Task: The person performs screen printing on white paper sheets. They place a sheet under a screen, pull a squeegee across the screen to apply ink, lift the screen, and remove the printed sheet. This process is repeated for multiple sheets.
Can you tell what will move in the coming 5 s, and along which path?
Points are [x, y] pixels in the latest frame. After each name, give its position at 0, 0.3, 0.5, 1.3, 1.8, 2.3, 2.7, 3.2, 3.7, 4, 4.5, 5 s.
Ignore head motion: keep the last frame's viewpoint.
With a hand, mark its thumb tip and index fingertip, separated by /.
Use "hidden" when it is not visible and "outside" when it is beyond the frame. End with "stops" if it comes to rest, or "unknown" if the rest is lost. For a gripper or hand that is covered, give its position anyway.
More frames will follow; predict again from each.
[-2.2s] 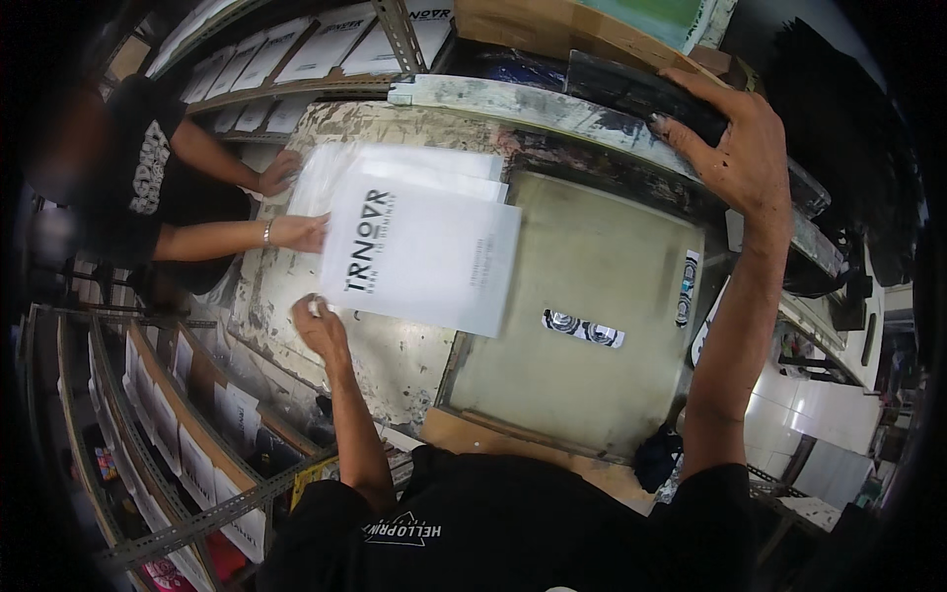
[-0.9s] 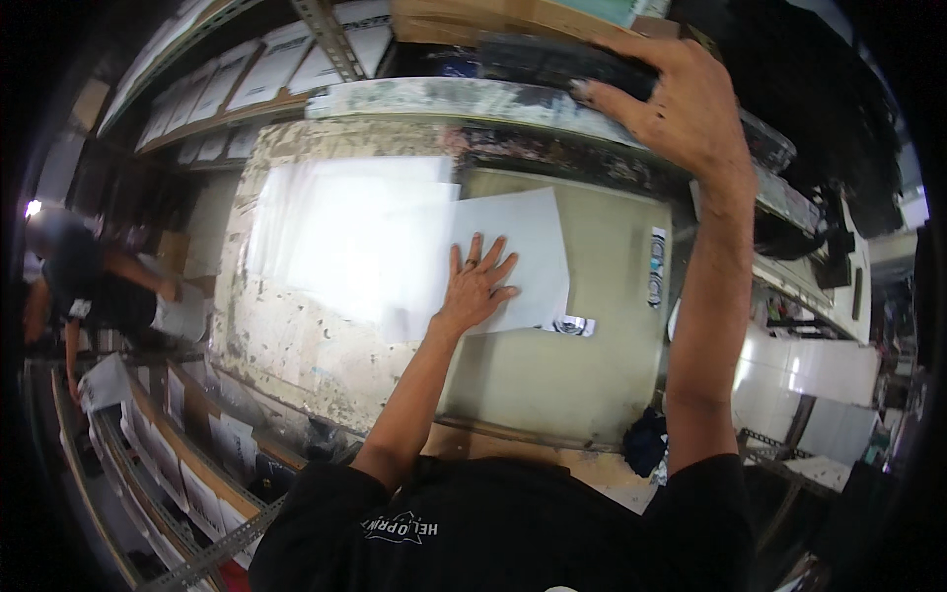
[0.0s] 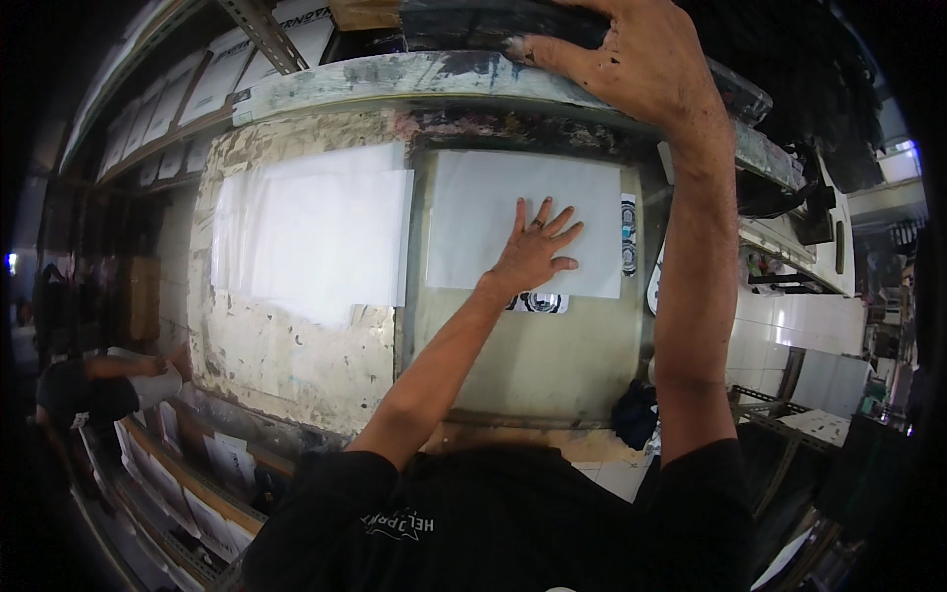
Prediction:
ink-stained screen printing frame: [518, 89] [511, 178] [497, 216] [500, 215] [505, 213] [500, 187] [516, 109] [521, 95] [518, 85] [509, 81] [518, 72] [529, 76]
black squeegee: [584, 33] [557, 174] [545, 262] [537, 133] [541, 180] [559, 204] [595, 60] [596, 50] [597, 38] [591, 32] [604, 28] [602, 28]
white sheet: [525, 225] [513, 268] [513, 268] [513, 268] [513, 268] [513, 268] [527, 223] [527, 223] [403, 249] [310, 273] stops
white sheet: hidden hidden hidden hidden hidden hidden hidden hidden hidden hidden [326, 238] [403, 228]
left hand: [572, 268]/[578, 225] [353, 234]/[306, 202] [393, 319]/[354, 286] [418, 336]/[362, 304] [406, 329]/[362, 303] [346, 254]/[295, 236] [446, 274]/[434, 273] [445, 269]/[439, 270] [298, 283]/[294, 286] [290, 285]/[275, 281] [380, 275]/[372, 271] [453, 272]/[444, 247]
right hand: [526, 54]/[537, 0] [550, 196]/[544, 141] [530, 271]/[520, 233] [525, 152]/[512, 109] [527, 180]/[505, 158] [532, 250]/[534, 171] [534, 77]/[542, 11] [527, 64]/[553, 14] [541, 40]/outside [539, 39]/outside [549, 36]/outside [537, 33]/outside

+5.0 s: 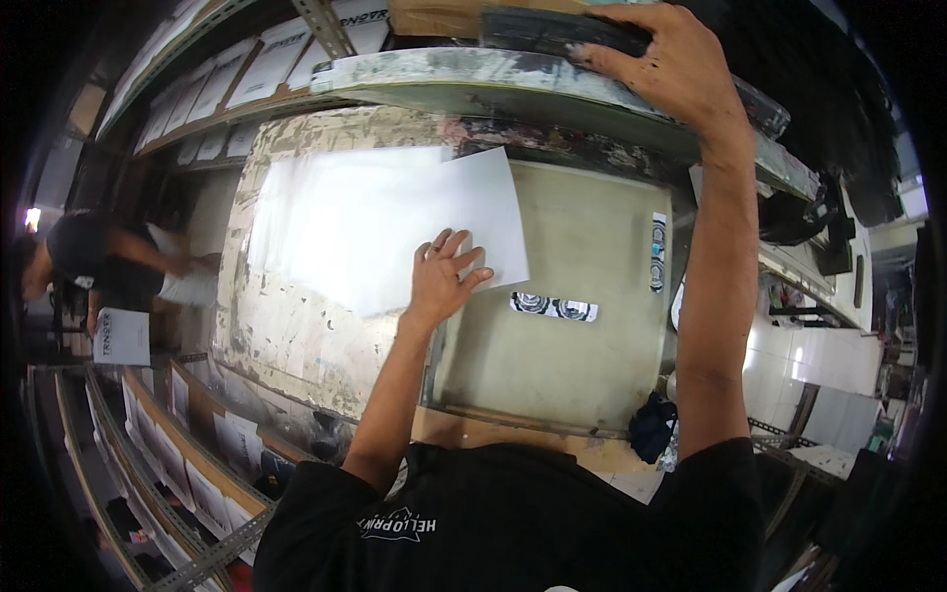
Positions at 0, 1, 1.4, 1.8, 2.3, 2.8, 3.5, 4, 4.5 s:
ink-stained screen printing frame: [570, 92] [563, 96] [534, 217] [542, 224] [533, 223] [536, 220] [556, 126] [566, 103] [546, 100]
black squeegee: [633, 52] [629, 53] [583, 262] [568, 282] [577, 148] [579, 226] [627, 89] [635, 66] [625, 67]
white sheet: [441, 229] [557, 233] hidden hidden hidden hidden [559, 232] [569, 232] [374, 238]
left hand: [486, 275]/[479, 251] [593, 293]/[602, 261] [420, 300]/[379, 262] [443, 328]/[396, 295] [444, 332]/[397, 298] [434, 326]/[390, 296] [477, 276]/[461, 274] [472, 272]/[468, 273] [290, 294]/[279, 296]
right hand: [578, 54]/[593, 14] [571, 59]/[584, 15] [571, 269]/[555, 232] [555, 301]/[544, 254] [570, 156]/[557, 119] [566, 234]/[544, 207] [582, 111]/[586, 54] [571, 78]/[595, 34] [582, 79]/[598, 28]

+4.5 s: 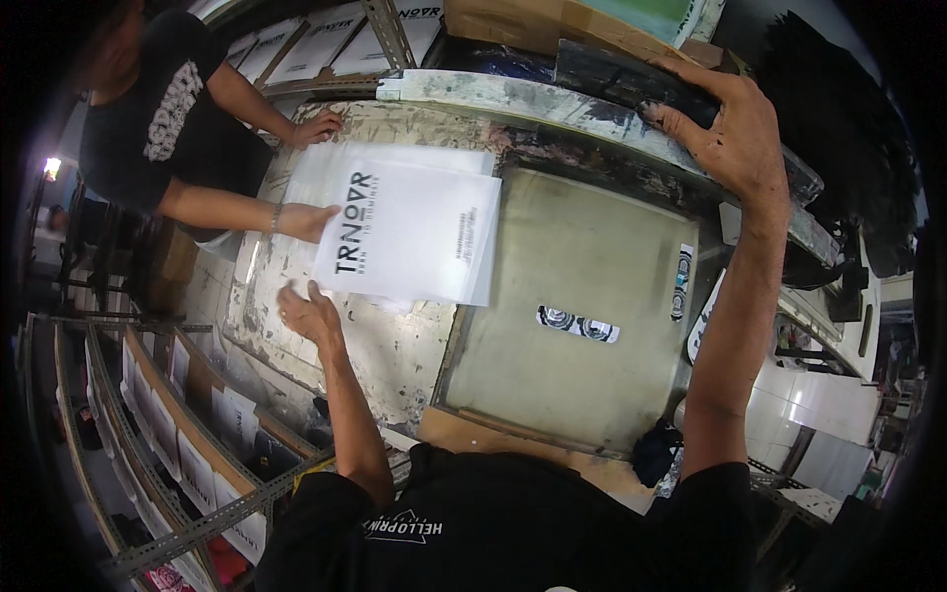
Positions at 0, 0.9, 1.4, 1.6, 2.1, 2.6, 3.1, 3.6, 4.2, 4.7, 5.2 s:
ink-stained screen printing frame: [610, 126] [615, 127] [622, 129] [632, 127] [627, 128] [584, 219] [573, 241] [569, 240] [576, 234] [616, 144] [621, 119]
black squeegee: [688, 107] [688, 102] [693, 103] [691, 98] [693, 99] [627, 260] [592, 293] [617, 166] [603, 315] [690, 115] [691, 92]
white sheet: hidden [401, 207] [561, 240] [592, 241] [590, 253] hidden hidden hidden hidden [588, 252] [565, 249]
left hand: [314, 279]/[302, 279] [397, 235]/[397, 236] [575, 283]/[580, 248] [611, 287]/[619, 253] [611, 309]/[623, 272] [451, 270]/[416, 232] [468, 336]/[424, 296] [469, 337]/[423, 295] [454, 314]/[409, 278] [504, 278]/[490, 275] [461, 265]/[457, 271]
right hand: [648, 112]/[667, 64] [642, 111]/[664, 64] [640, 109]/[661, 62] [645, 98]/[667, 61] [646, 100]/[661, 58] [619, 266]/[617, 225] [579, 308]/[573, 260] [605, 167]/[598, 136] [589, 318]/[579, 281] [643, 132]/[659, 76] [651, 98]/[667, 53]

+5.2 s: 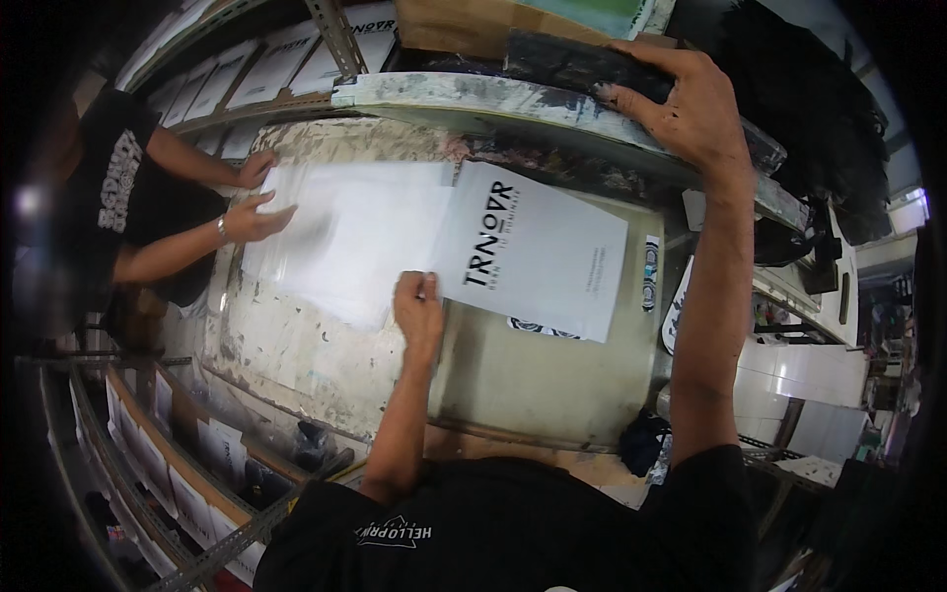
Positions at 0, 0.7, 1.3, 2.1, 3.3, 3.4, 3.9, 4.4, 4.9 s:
ink-stained screen printing frame: [574, 118] [563, 118] [572, 124] [578, 128] [579, 130] [578, 132] [538, 230] [536, 242] [536, 244]
black squeegee: [644, 86] [641, 87] [644, 88] [643, 92] [644, 95] [643, 95] [589, 280] [567, 255] [577, 162]
white sheet: [530, 252] [274, 325] [274, 325] hidden hidden hidden hidden hidden hidden
white sheet: hidden [368, 249] [370, 240] [464, 248] [560, 253] [560, 253] hidden hidden hidden
left hand: [428, 277]/[424, 283] [433, 291]/[424, 283] [402, 270]/[400, 273] [505, 290]/[504, 261] [606, 320]/[615, 287] [607, 319]/[616, 286] [418, 304]/[381, 263] [440, 348]/[394, 310] [439, 347]/[395, 311]
right hand: [603, 95]/[618, 49] [606, 99]/[621, 49] [600, 99]/[619, 53] [598, 96]/[615, 49] [598, 103]/[616, 61] [597, 111]/[615, 66] [575, 290]/[568, 251] [555, 276]/[548, 229] [570, 174]/[558, 149]

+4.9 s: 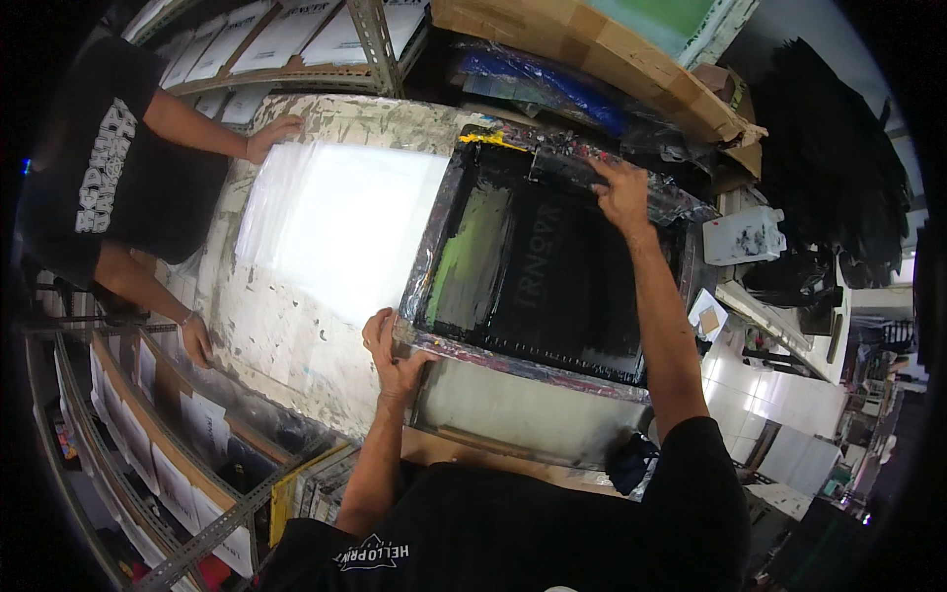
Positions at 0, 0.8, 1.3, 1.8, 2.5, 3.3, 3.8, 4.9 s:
ink-stained screen printing frame: [555, 259] [608, 241] [647, 179] [634, 167] [639, 168] [651, 171] [574, 254] [555, 257]
black squeegee: [607, 178] [672, 240] [715, 162] [717, 158] [714, 155] [721, 146] [621, 303] [607, 182]
white sheet: hidden [582, 314] [583, 274] [368, 269] [368, 269] hidden hidden hidden
white sheet: hidden hidden hidden hidden [472, 269] [574, 274] [554, 345] [554, 345]
left hand: [443, 353]/[400, 312] [464, 272]/[436, 252] [477, 275]/[469, 288] [276, 295]/[260, 296] [494, 306]/[493, 275] [592, 325]/[603, 291] [432, 297]/[383, 240] [437, 352]/[398, 311]
right hand: [597, 188]/[589, 161] [628, 268]/[656, 203] [653, 165]/[685, 115] [661, 168]/[691, 115] [667, 153]/[694, 101] [673, 148]/[696, 95] [610, 307]/[617, 268] [597, 185]/[591, 150]

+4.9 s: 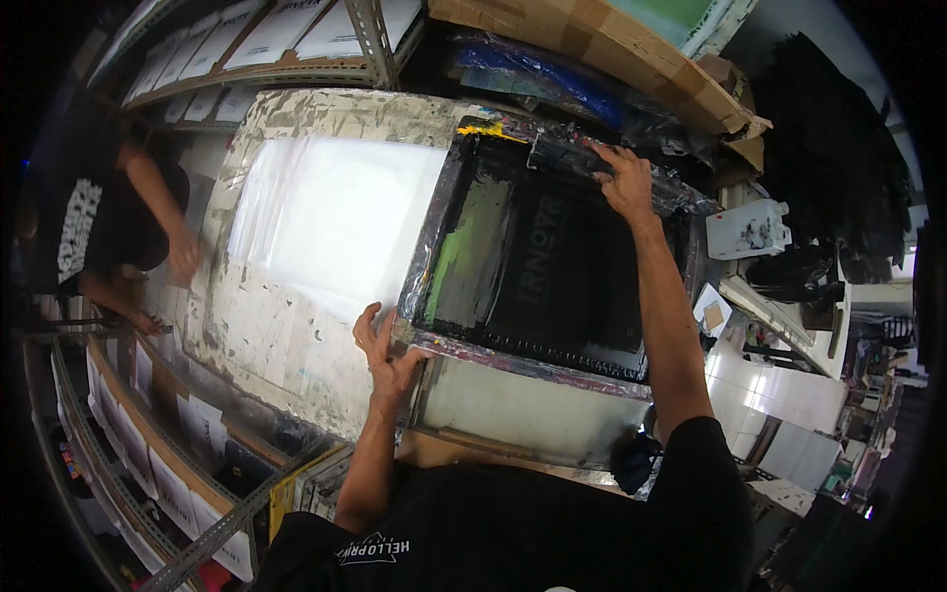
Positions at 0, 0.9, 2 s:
ink-stained screen printing frame: [555, 252] [624, 212] [633, 138]
black squeegee: [607, 175] [699, 206] [728, 128]
left hand: [436, 352]/[395, 311] [462, 267]/[436, 255] [275, 294]/[259, 291]
right hand: [596, 177]/[590, 141] [655, 238]/[683, 160] [688, 137]/[707, 84]

